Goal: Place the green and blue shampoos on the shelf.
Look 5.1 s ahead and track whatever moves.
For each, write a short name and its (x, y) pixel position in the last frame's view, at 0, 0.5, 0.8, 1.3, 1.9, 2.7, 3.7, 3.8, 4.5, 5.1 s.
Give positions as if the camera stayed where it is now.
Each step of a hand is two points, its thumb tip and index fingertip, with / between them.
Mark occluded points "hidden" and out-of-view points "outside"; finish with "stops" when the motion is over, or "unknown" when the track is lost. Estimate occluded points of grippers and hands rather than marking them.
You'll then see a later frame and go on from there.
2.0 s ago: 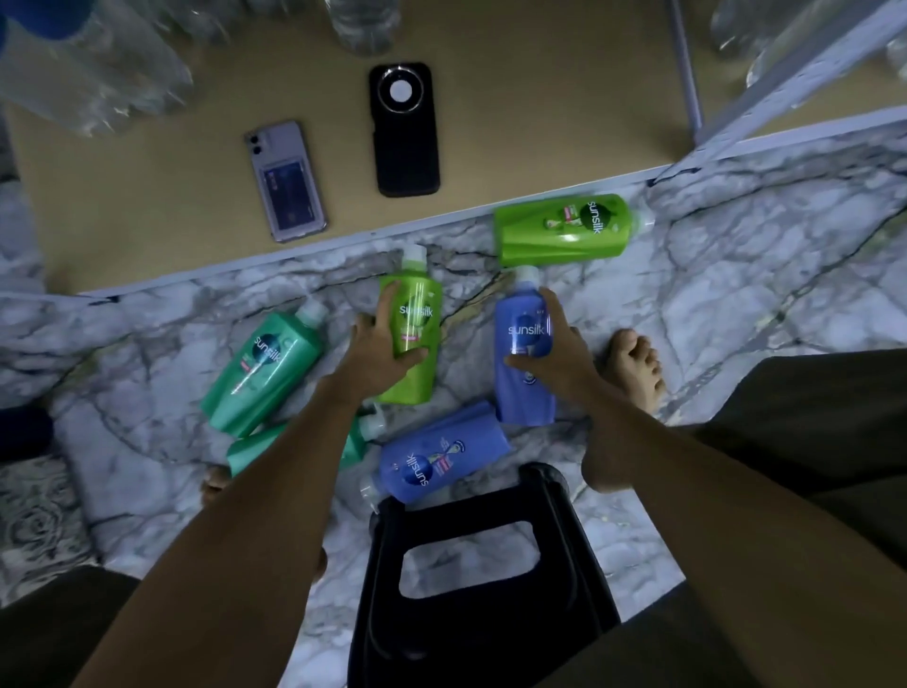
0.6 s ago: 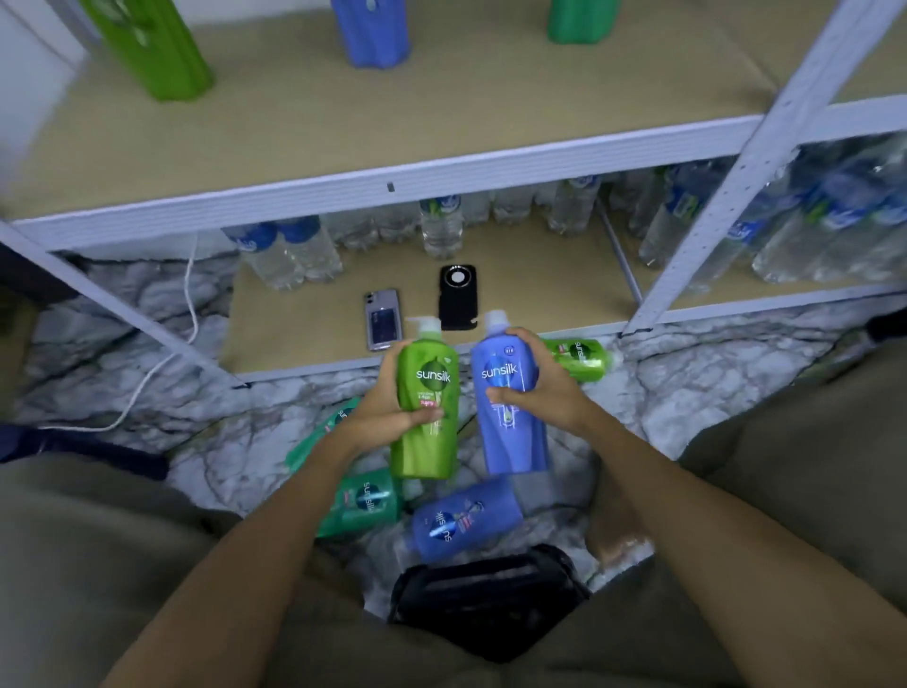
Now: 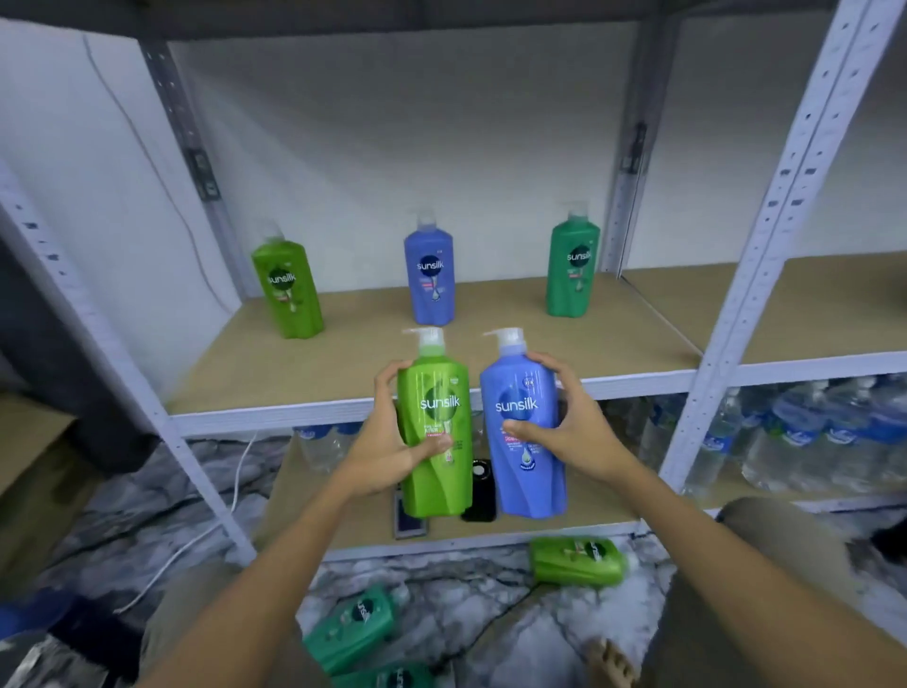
lime green pump shampoo bottle: (435, 430) (413, 333) (413, 326) (415, 326) (416, 324) (369, 321) (284, 308) stops
blue pump shampoo bottle: (523, 430) (496, 321) (487, 315) (485, 317) (479, 316) (450, 298) stops
teal green pump shampoo bottle: (385, 678) (385, 678) (385, 678) (385, 678) (385, 678) (385, 678) (385, 678) (385, 678) (385, 678) (389, 659)
left hand: (451, 442)/(415, 367) (424, 332)/(389, 272) (427, 323)/(389, 268) (420, 330)/(385, 260) (421, 331)/(386, 257) (376, 328)/(335, 260) (297, 369)/(258, 330) (298, 373)/(272, 361) (359, 576)/(344, 545) outside/(407, 636)
right hand: (510, 428)/(526, 362) (477, 311)/(500, 258) (464, 310)/(488, 255) (474, 318)/(488, 258) (468, 319)/(484, 258) (412, 301)/(422, 259) (341, 383)/(344, 356) (347, 387)/(348, 363) (406, 595)/(418, 546) outside/(480, 681)

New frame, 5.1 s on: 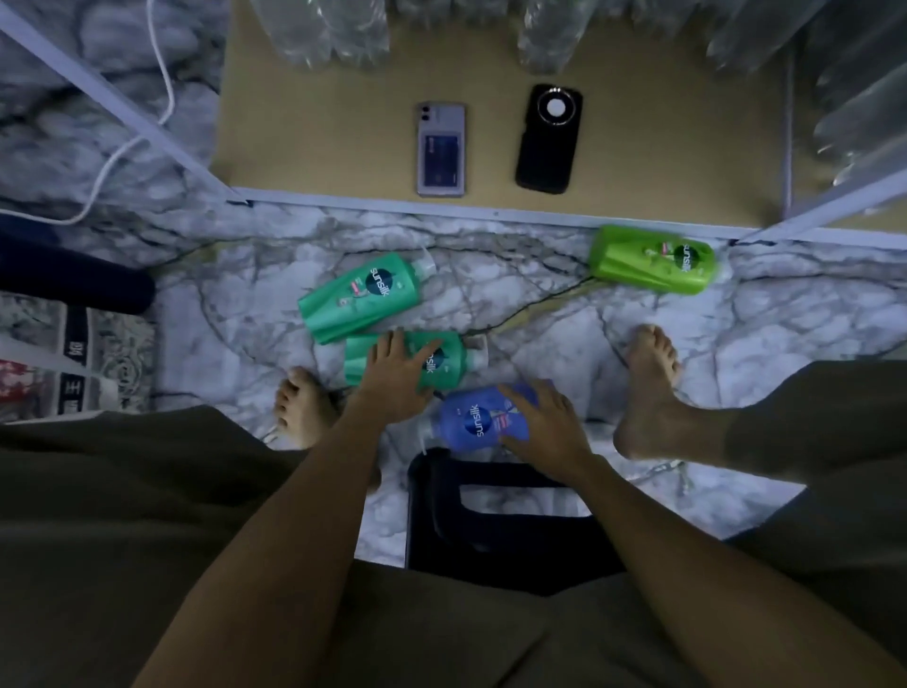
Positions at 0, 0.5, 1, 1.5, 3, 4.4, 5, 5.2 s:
teal green pump shampoo bottle: (411, 359) (413, 364) (446, 352) (476, 373) (544, 307) hidden outside hidden
blue pump shampoo bottle: (485, 417) (493, 415) (537, 403) (562, 382) (654, 339) hidden hidden outside
left hand: (431, 388)/(431, 336) (422, 381)/(431, 338) (452, 365)/(445, 320) (489, 380)/(475, 316) (575, 301)/(548, 200) unknown
right hand: (498, 439)/(507, 387) (508, 438)/(510, 392) (537, 426)/(558, 386) (548, 392)/(583, 362) (629, 332)/(679, 234) unknown

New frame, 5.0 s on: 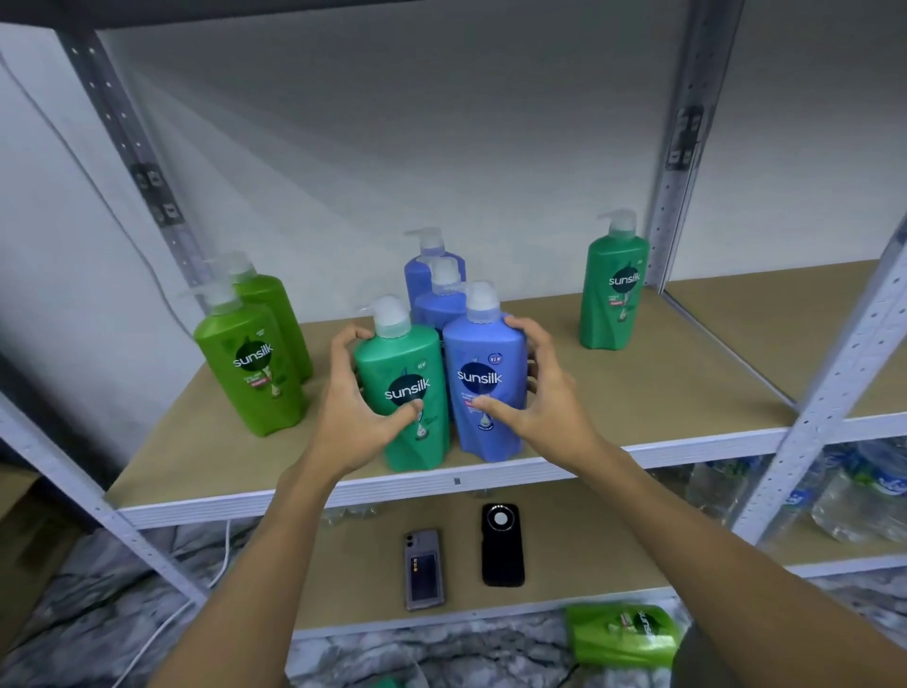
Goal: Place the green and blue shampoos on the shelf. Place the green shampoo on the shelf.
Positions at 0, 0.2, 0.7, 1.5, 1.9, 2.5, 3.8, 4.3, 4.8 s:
teal green pump shampoo bottle: (404, 393) (399, 393) (414, 422) (619, 372) (643, 325) (645, 312) hidden hidden hidden
blue pump shampoo bottle: (486, 382) (479, 378) (468, 376) stops
left hand: (412, 407)/(376, 342) (412, 407)/(371, 339) (425, 436)/(381, 368) (622, 376)/(590, 314) (646, 336)/(616, 279) (635, 354)/(602, 296) outside/(426, 687) outside/(390, 674) outside/(398, 682)
right hand: (477, 402)/(504, 325) (466, 398)/(494, 321) (480, 390)/(504, 322) (659, 428)/(675, 383) (662, 418)/(689, 375) (657, 404)/(684, 370) (557, 658)/(583, 618) (572, 654)/(589, 609) (554, 685)/(568, 622)

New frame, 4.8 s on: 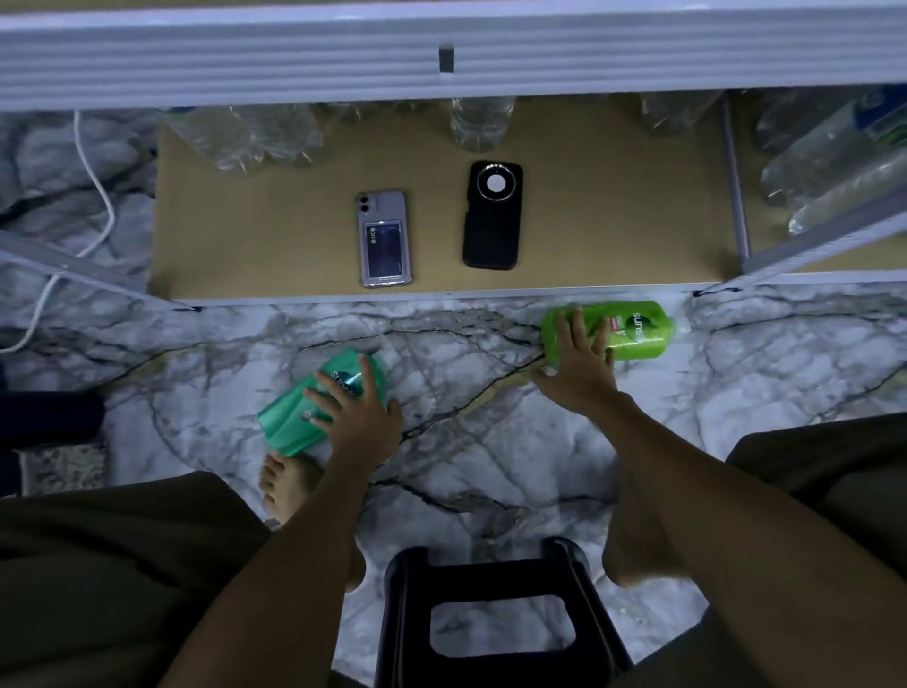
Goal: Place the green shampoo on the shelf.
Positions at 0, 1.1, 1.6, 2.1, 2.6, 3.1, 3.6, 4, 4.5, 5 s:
teal green pump shampoo bottle: (320, 401) (439, 417) (445, 423) (438, 484) (401, 478) (211, 576) hidden hidden hidden outside
lime green pump shampoo bottle: (609, 332) (532, 388) (528, 402) (515, 465) (513, 507) hidden hidden hidden hidden hidden
left hand: (394, 396)/(359, 356) (455, 423)/(420, 359) (460, 437)/(436, 369) (448, 494)/(429, 422) (414, 486)/(394, 378) unknown
right hand: (531, 369)/(560, 314) (502, 401)/(551, 346) (503, 421)/(568, 358) (496, 471)/(542, 408) (491, 493)/(511, 385) (555, 633)/(704, 146) unknown

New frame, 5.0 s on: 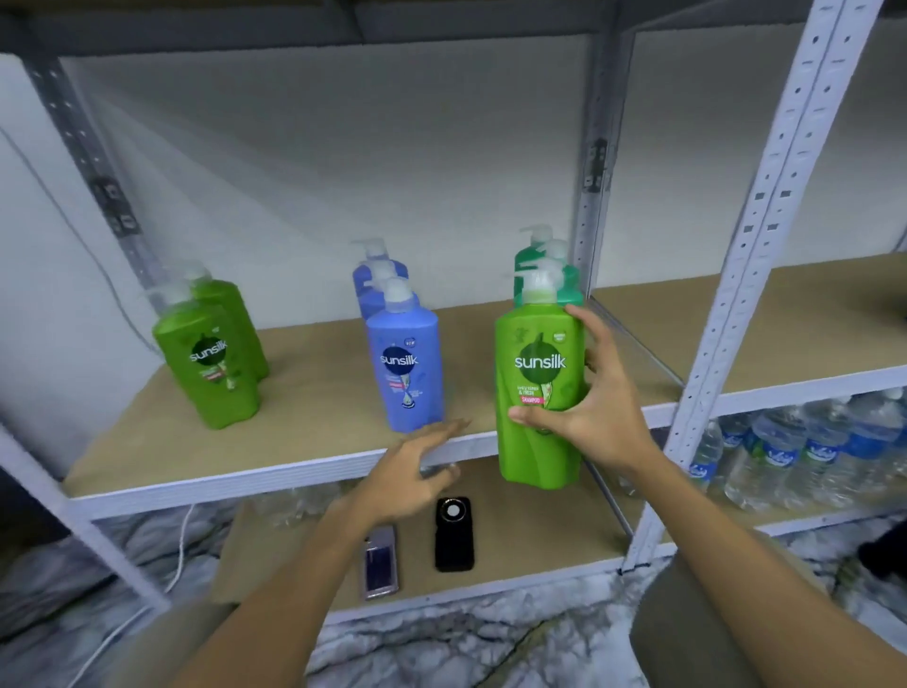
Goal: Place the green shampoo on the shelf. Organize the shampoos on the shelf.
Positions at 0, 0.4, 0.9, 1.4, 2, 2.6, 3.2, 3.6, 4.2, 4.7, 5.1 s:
lime green pump shampoo bottle: (540, 389) (320, 407) (188, 401) (151, 398) (140, 412) (140, 412) hidden hidden hidden hidden hidden
left hand: (459, 470)/(469, 423) (308, 479)/(314, 439) (214, 495)/(224, 465) (199, 479)/(205, 453) (209, 480)/(200, 458) (278, 315)/(285, 294) outside outside outside outside outside
right hand: (511, 420)/(564, 313) (356, 435)/(391, 317) (225, 432)/(248, 336) (209, 438)/(220, 340) (217, 427)/(219, 347) (319, 260)/(317, 213) outside outside outside outside outside

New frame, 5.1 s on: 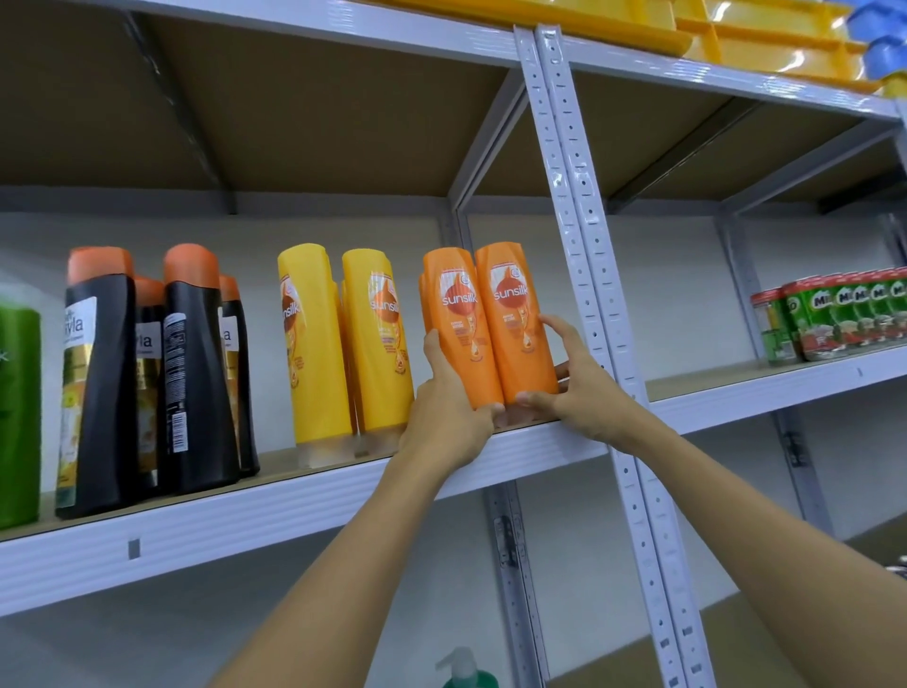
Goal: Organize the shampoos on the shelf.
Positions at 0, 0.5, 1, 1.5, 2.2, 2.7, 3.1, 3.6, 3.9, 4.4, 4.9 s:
left hand: (503, 404)/(436, 328) (504, 403)/(434, 327) (504, 404)/(435, 329) (505, 402)/(436, 325) (508, 408)/(437, 327) (509, 407)/(438, 328) (486, 385)/(446, 323) (336, 383)/(302, 330) (332, 395)/(287, 328) (343, 407)/(290, 336) (348, 421)/(285, 341)
right hand: (511, 394)/(536, 318) (515, 397)/(534, 317) (508, 398)/(532, 319) (509, 397)/(533, 320) (507, 400)/(533, 321) (506, 402)/(531, 322) (517, 360)/(546, 308) (387, 385)/(414, 316) (371, 403)/(394, 332) (363, 417)/(391, 331) (367, 422)/(395, 331)

